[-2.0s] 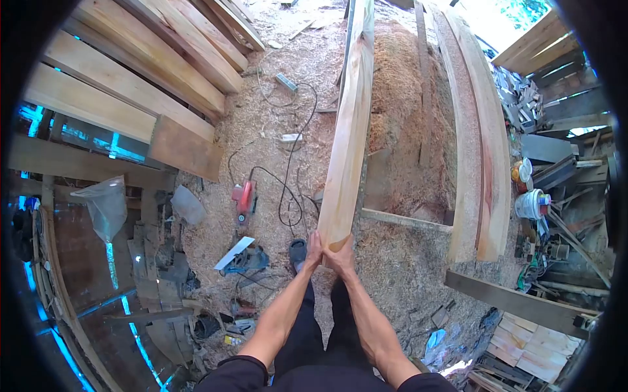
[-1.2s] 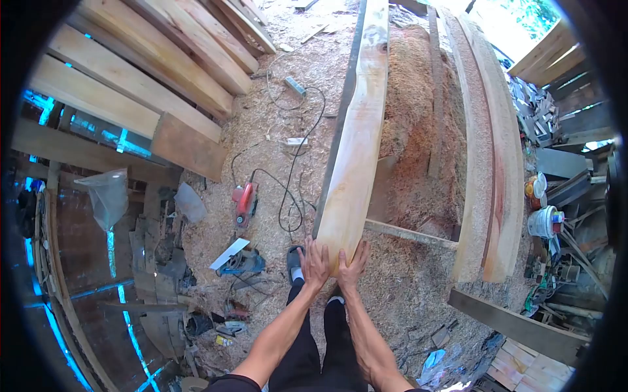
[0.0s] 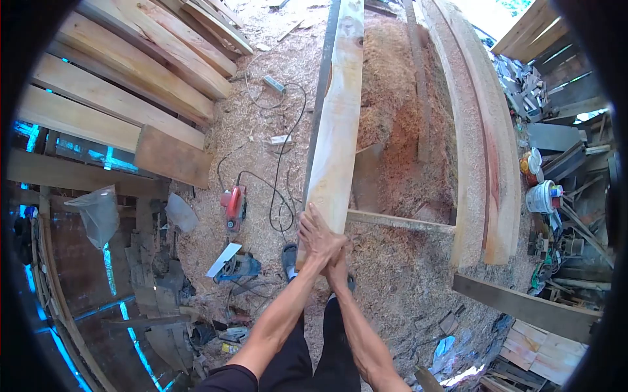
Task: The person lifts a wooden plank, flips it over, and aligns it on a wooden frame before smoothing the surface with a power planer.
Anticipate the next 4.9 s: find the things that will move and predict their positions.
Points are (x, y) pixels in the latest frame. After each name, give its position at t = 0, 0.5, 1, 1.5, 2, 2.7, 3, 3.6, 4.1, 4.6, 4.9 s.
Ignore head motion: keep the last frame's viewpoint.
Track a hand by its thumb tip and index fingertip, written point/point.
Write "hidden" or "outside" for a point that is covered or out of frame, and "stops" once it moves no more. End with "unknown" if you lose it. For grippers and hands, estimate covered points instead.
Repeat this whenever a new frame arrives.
long pale wooden plank: (341, 118) (333, 125) (359, 83) stops
left hand: (340, 237)/(309, 206) (303, 243)/(294, 233) (267, 276)/(269, 271) (202, 294)/(205, 295) (195, 244)/(200, 244) (229, 61)/(233, 66) (223, 62)/(225, 68) (237, 13)/(237, 18) outside outside outside
right hand: (329, 250)/(341, 239) (317, 259)/(332, 244) (336, 300)/(339, 296) (347, 291)/(350, 287) (344, 218)/(356, 216) (333, 88)/(348, 91) (330, 68)/(346, 70) (311, 28)/(319, 33) outside/(350, 1) outside outside

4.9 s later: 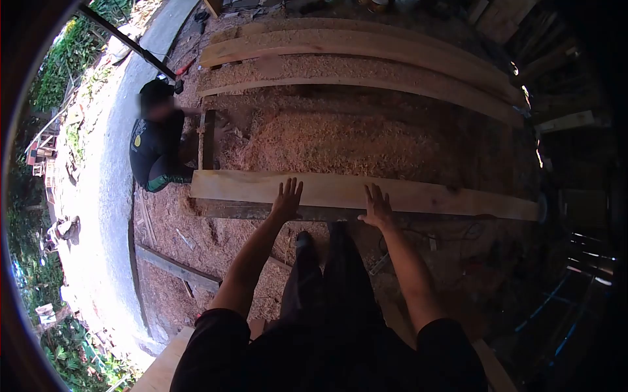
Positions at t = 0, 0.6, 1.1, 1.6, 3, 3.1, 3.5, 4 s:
long pale wooden plank: (363, 193) (337, 188) (320, 197) (311, 196) (591, 239) stops
left hand: (299, 218)/(300, 183) (291, 205)/(299, 167) (289, 214)/(296, 176) (286, 214)/(292, 176) (400, 249)/(397, 247) (412, 260)/(408, 258) (419, 238)/(414, 234) (460, 252)/(453, 250)
right hand: (360, 218)/(368, 184) (343, 209)/(335, 171) (341, 216)/(331, 177) (338, 214)/(328, 176) (379, 325)/(376, 325) (385, 326)/(380, 326) (399, 321)/(399, 319) (421, 321)/(418, 322)

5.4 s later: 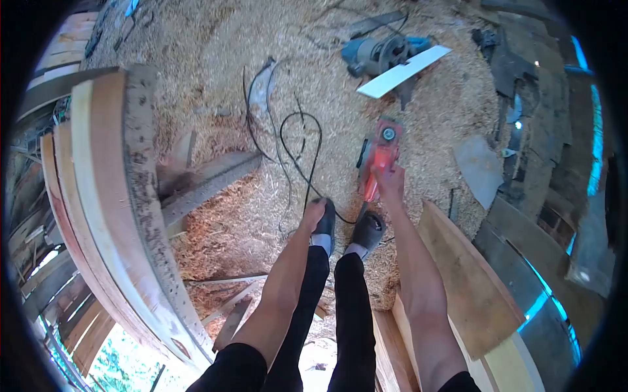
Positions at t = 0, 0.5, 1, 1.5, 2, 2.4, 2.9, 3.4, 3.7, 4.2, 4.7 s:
red power planer: (379, 160) (384, 172) (460, 349) hidden hidden hidden hidden hidden hidden hidden hidden
black power cord: (307, 181) (309, 186) (305, 245) (291, 212) (279, 217) (291, 187) (260, 165) (272, 136) (299, 37) (294, 15) (320, 7)
left hand: (324, 199)/(327, 205) (296, 195)/(299, 201) (209, 295)/(223, 309) (120, 336)/(127, 345) (155, 335)/(155, 337) (157, 345)/(154, 350) (120, 341)/(114, 334) (70, 331)/(67, 308) unknown
right hand: (374, 170)/(391, 164) (383, 175)/(383, 173) (455, 367)/(463, 349) unknown

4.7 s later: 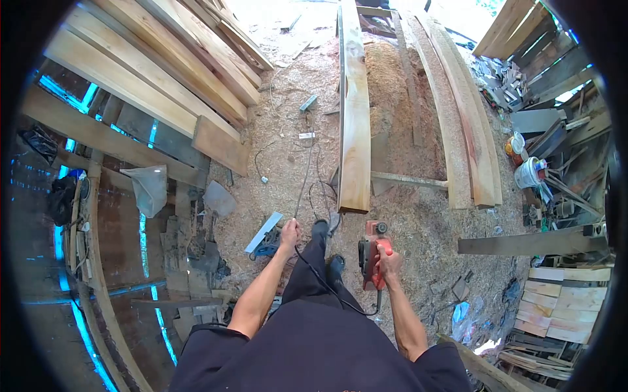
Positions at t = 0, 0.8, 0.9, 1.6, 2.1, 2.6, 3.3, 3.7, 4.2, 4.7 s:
red power planer: (376, 255) (379, 264) (380, 265) (375, 253) (371, 251) (377, 266) (372, 258) (370, 256) (365, 240) (366, 232)
black power cord: (301, 255) (299, 264) (299, 264) (302, 253) (296, 258) (297, 265) (311, 269) (304, 270) (301, 259) (301, 248)
left hand: (294, 220)/(298, 226) (295, 231)/(299, 236) (294, 227)/(298, 234) (302, 218)/(302, 225) (290, 222)/(293, 232) (294, 231)/(295, 237) (303, 235)/(303, 243) (298, 236)/(299, 244) (294, 226)/(296, 234) (294, 213)/(296, 221)
right hand: (380, 246)/(379, 256) (384, 255)/(382, 264) (384, 257)/(382, 266) (381, 245)/(378, 255) (377, 246)/(374, 254) (383, 259)/(380, 266) (377, 252)/(375, 262) (376, 248)/(373, 258) (368, 235)/(367, 246) (368, 229)/(366, 238)

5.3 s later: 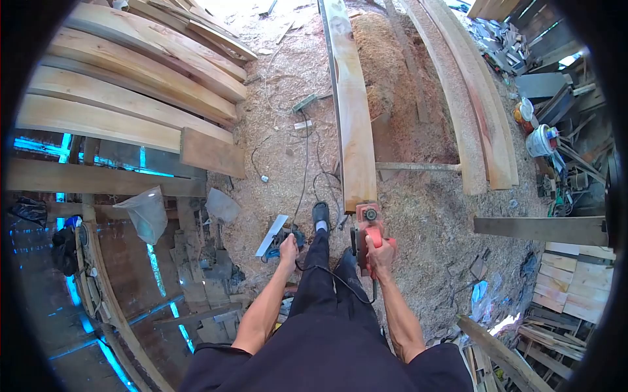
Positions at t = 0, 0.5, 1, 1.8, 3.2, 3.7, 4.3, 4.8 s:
red power planer: (370, 238) (363, 221) (359, 193) (352, 144) (355, 198) (348, 146) (352, 157) (364, 231)
black power cord: (305, 269) (304, 257) (300, 235) (296, 193) (302, 233) (302, 194) (302, 200) (310, 253)
left hand: (291, 233)/(295, 242) (289, 227)/(292, 236) (286, 202)/(289, 211) (280, 170)/(283, 179) (288, 203)/(289, 212) (287, 170)/(288, 178) (287, 173)/(288, 181) (301, 216)/(303, 225)
right hand: (370, 236)/(371, 244) (362, 222)/(366, 225) (358, 193)/(362, 198) (352, 137)/(355, 148) (352, 197)/(356, 203) (346, 144)/(351, 151) (353, 153)/(357, 161) (364, 232)/(368, 237)

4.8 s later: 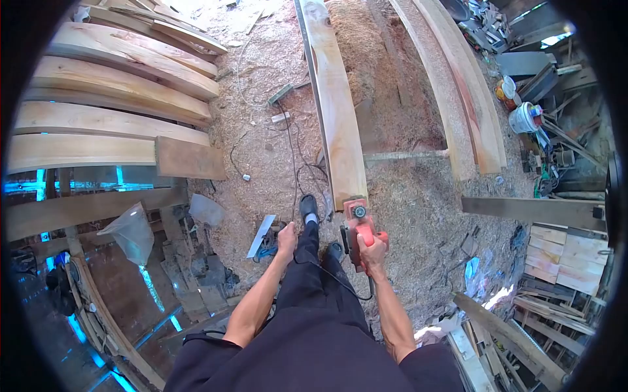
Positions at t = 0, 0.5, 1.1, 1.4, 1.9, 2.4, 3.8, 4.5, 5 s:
red power planer: (360, 233) (356, 223) (336, 150) (328, 118) (319, 86) (333, 134) (337, 163) (317, 84) (311, 73)
black power cord: (306, 261) (303, 253) (293, 202) (285, 183) (281, 172) (286, 184) (288, 199) (276, 146) (271, 140)
left hand: (292, 223)/(296, 232) (290, 218)/(293, 227) (274, 175)/(276, 184) (266, 160)/(267, 168) (260, 161)/(263, 168) (266, 157)/(269, 167) (270, 168)/(273, 177) (254, 132)/(257, 140) (249, 133)/(251, 141)
right hand: (360, 235)/(364, 238) (355, 225)/(360, 228) (334, 148)/(341, 155) (327, 110)/(333, 120) (317, 71)/(325, 85) (332, 127)/(338, 139) (334, 161)/(339, 168) (315, 77)/(321, 87) (312, 61)/(317, 75)

